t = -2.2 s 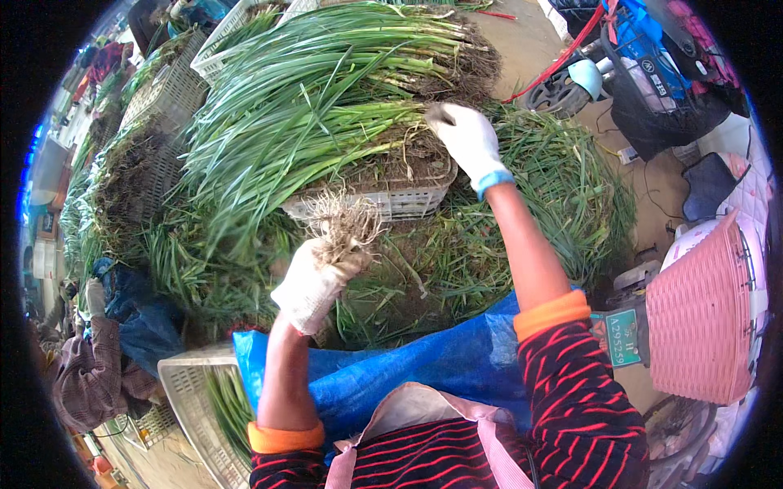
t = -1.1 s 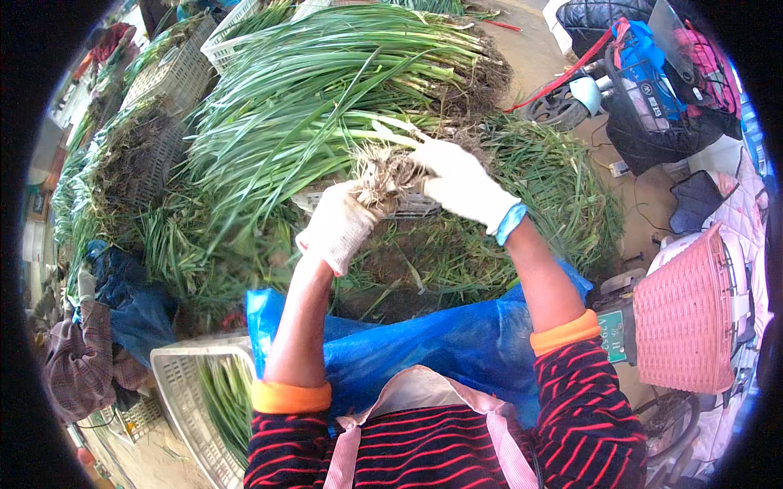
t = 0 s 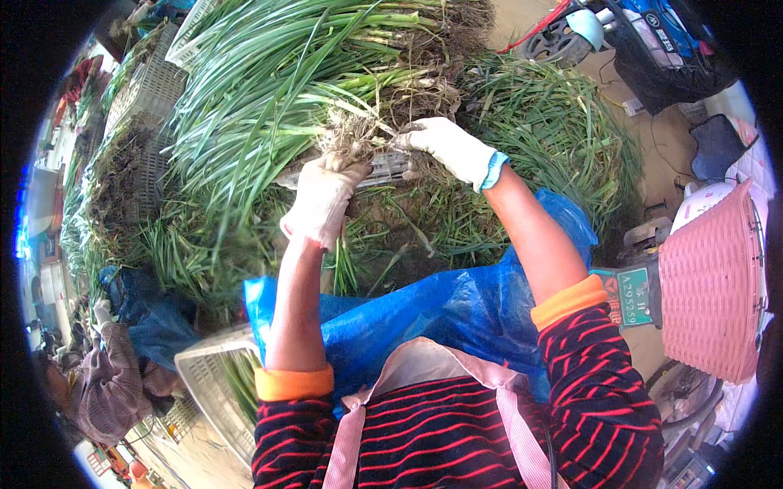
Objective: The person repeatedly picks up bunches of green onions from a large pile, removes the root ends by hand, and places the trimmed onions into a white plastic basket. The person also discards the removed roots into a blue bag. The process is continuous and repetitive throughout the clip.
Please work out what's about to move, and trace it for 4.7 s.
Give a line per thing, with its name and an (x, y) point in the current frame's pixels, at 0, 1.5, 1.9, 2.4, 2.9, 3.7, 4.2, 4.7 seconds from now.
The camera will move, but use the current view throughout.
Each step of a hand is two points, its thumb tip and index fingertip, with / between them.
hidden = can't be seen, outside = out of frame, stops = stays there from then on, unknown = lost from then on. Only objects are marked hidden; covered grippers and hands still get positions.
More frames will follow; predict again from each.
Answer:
bunch of green onions: (343, 156) (283, 201) (375, 193) (294, 221) (257, 189) (293, 190) (264, 198) (288, 199)
green onion with muddy roots: hidden hidden hidden (353, 95) (340, 72) (343, 171) (304, 162) (305, 158)
left hand: (363, 158)/(362, 155) (302, 195)/(298, 186) (386, 199)/(379, 201) (318, 206)/(317, 195) (280, 170)/(277, 168) (302, 188)/(297, 175) (279, 193)/(268, 166) (304, 183)/(303, 169)
right hand: (400, 142)/(390, 150) (431, 238)/(435, 232) (423, 220)/(410, 208) (401, 116)/(404, 103) (408, 92)/(415, 95) (387, 160)/(393, 196) (386, 48)/(381, 56) (351, 106)/(373, 93)

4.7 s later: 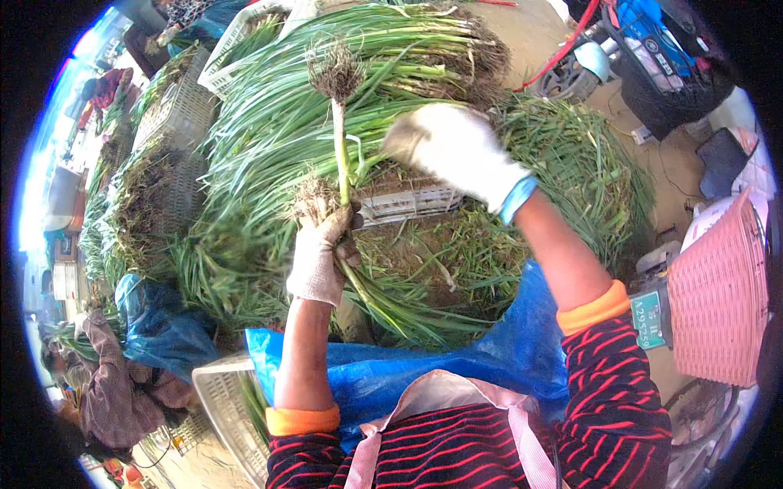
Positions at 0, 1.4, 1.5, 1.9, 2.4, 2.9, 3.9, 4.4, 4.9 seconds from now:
bunch of green onions: (328, 226) (414, 244) (422, 247) (412, 242) (413, 242) (405, 237) (395, 243) (407, 243) (405, 243)
green onion with muddy roots: (344, 189) (434, 252) (443, 252) (441, 257) (436, 254) (424, 244) (414, 233) (430, 241) (428, 237)
left hand: (345, 212)/(342, 199) (440, 243)/(441, 246) (450, 245)/(451, 244) (438, 241)/(449, 247) (437, 239)/(443, 244) (431, 228)/(432, 237) (414, 228)/(420, 235) (434, 240)/(434, 246) (426, 238)/(429, 248)
right hand: (391, 144)/(409, 133) (496, 155)/(484, 137) (475, 183)/(457, 167) (474, 174)/(450, 173) (451, 238)/(444, 216) (439, 216)/(421, 190) (503, 162)/(498, 144) (454, 215)/(442, 178) (466, 202)/(445, 185)

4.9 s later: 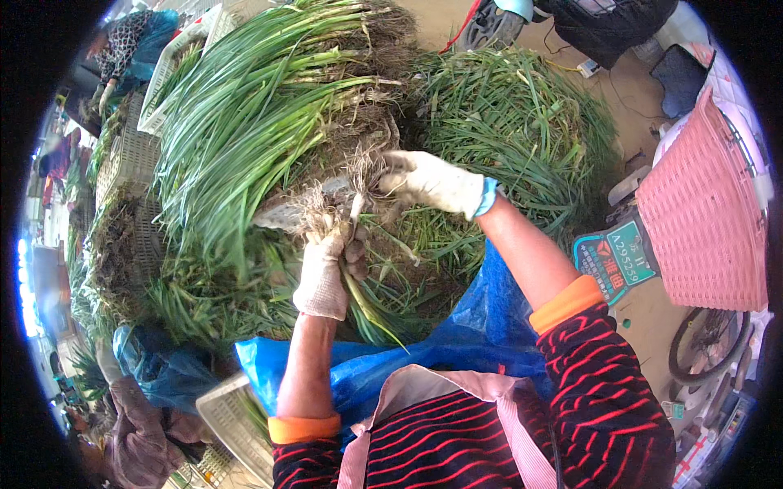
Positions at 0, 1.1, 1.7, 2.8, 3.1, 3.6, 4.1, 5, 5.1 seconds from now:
bunch of green onions: (328, 232) (307, 180) (312, 184) (230, 281) (251, 277) (222, 286) (313, 239) (218, 229) (210, 229)
green onion with white stem: hidden (313, 96) (328, 92) (273, 225) (219, 289) (269, 238) (336, 221) hidden hidden
long green onion: hidden hidden hidden hidden hidden hidden hidden (275, 41) outside
left hand: (347, 222)/(355, 231) (309, 182)/(299, 184) (317, 198)/(314, 205) (269, 270)/(252, 243) (274, 283)/(262, 255) (255, 276)/(247, 262) (321, 247)/(323, 233) (220, 214)/(234, 202) (219, 208)/(225, 199)
right hand: (378, 176)/(358, 164) (432, 202)/(436, 194) (395, 95)/(396, 91) (300, 216)/(317, 189) (297, 231)/(307, 206) (552, 71)/(554, 48) (337, 235)/(326, 209) (349, 14)/(352, 5) outside

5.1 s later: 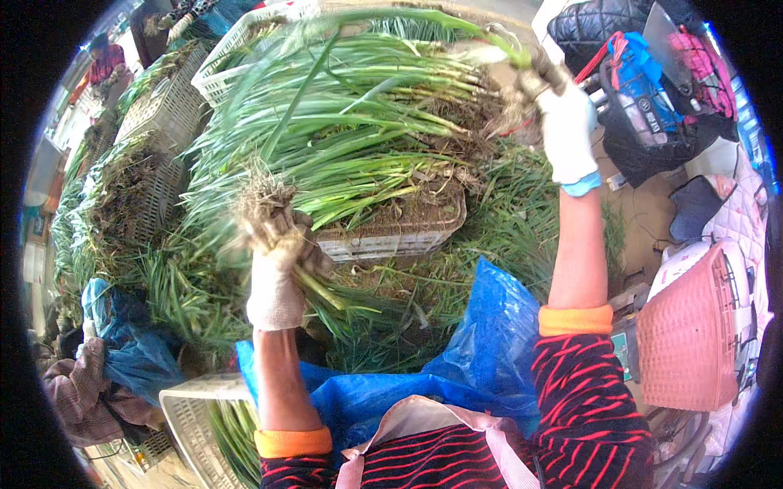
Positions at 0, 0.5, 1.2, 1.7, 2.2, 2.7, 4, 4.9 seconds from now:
bunch of green onions: (281, 244) (346, 221) (327, 239) (331, 243) (368, 243) (358, 244) (274, 271) (242, 257)
long green onion: (410, 17) (407, 195) (379, 197) (397, 213) (415, 233) (402, 241) hidden hidden
left hand: (304, 229)/(306, 218) (376, 233)/(363, 196) (355, 222)/(356, 226) (370, 241)/(365, 240) (393, 255)/(386, 235) (384, 252)/(381, 250) (271, 254)/(273, 235) (240, 225)/(231, 219)
right hand: (507, 86)/(504, 73) (464, 191)/(453, 166) (494, 177)/(493, 147) (551, 148)/(547, 145) (439, 219)/(438, 211) (449, 212)/(445, 181) (457, 133)/(462, 121) (496, 96)/(497, 80)

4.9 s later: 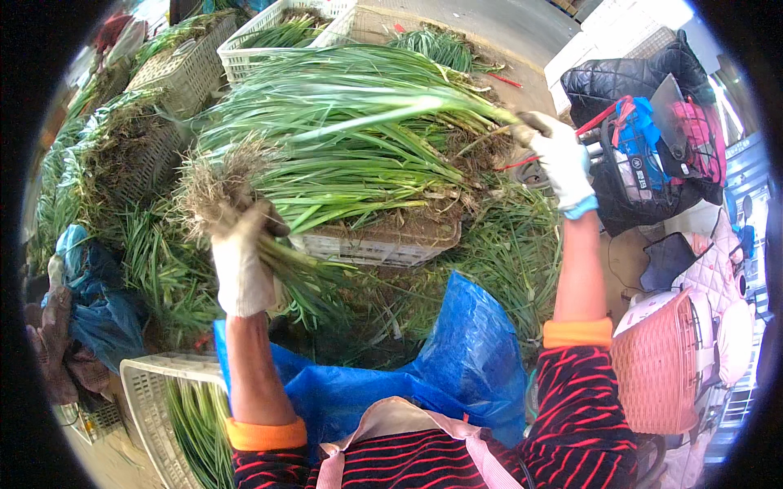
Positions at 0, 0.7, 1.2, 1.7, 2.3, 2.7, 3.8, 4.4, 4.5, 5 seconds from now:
bunch of green onions: (251, 232) (307, 222) (328, 242) (343, 267) (346, 275) (363, 269) (254, 281) (291, 246) (287, 246) (295, 272)
thick green onion: (422, 108) (385, 156) (429, 185) (440, 235) (451, 254) (454, 262) (249, 309) hidden hidden hidden
left hand: (258, 200)/(247, 192) (349, 218)/(312, 171) (370, 246)/(345, 200) (381, 270)/(361, 229) (384, 284)/(367, 238) (384, 288)/(381, 256) (159, 232)/(177, 219) (285, 206)/(287, 195) (276, 208)/(285, 192) (259, 244)/(283, 213)
right hand: (512, 134)/(514, 120) (474, 127)/(480, 100) (429, 214)/(441, 192) (611, 201)/(616, 201) (510, 230)/(503, 202) (514, 248)/(503, 231) (406, 313)/(394, 276) (309, 291)/(316, 309) (318, 284)/(338, 284) (326, 296)/(298, 279)

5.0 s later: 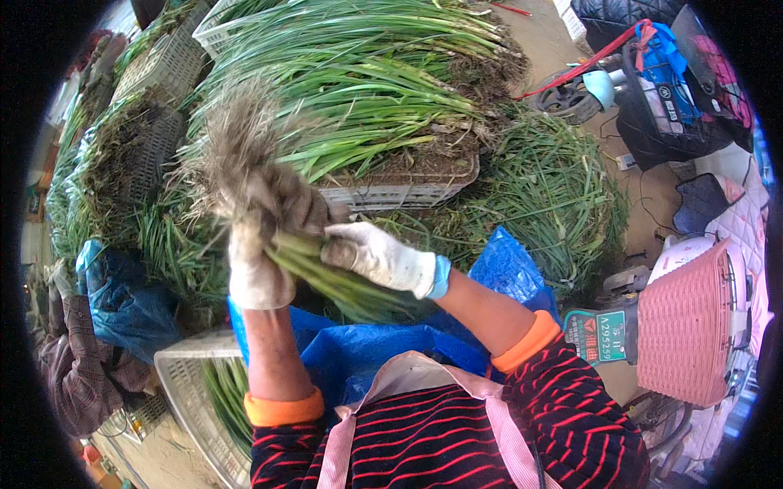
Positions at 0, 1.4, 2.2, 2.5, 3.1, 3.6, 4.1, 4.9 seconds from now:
bunch of green onions: (288, 238) (272, 218) (249, 217) (272, 194) (250, 213) (286, 204) stops
thick green onion: hidden (409, 86) (358, 106) (333, 144) (328, 145) (349, 129) (330, 131) (333, 129)
left hand: (239, 219)/(265, 180) (274, 184)/(266, 179) (281, 184)/(230, 164) (308, 174)/(279, 147) (272, 185)/(220, 168) (309, 190)/(283, 166) (297, 185)/(279, 170) (300, 181)/(285, 171)
right hand: (323, 259)/(298, 243) (478, 128)/(480, 119) (451, 99)/(447, 80) (392, 137)/(390, 108) (504, 74)/(504, 71) (409, 81)/(412, 87) (351, 125)/(373, 121) (323, 165)/(335, 153)

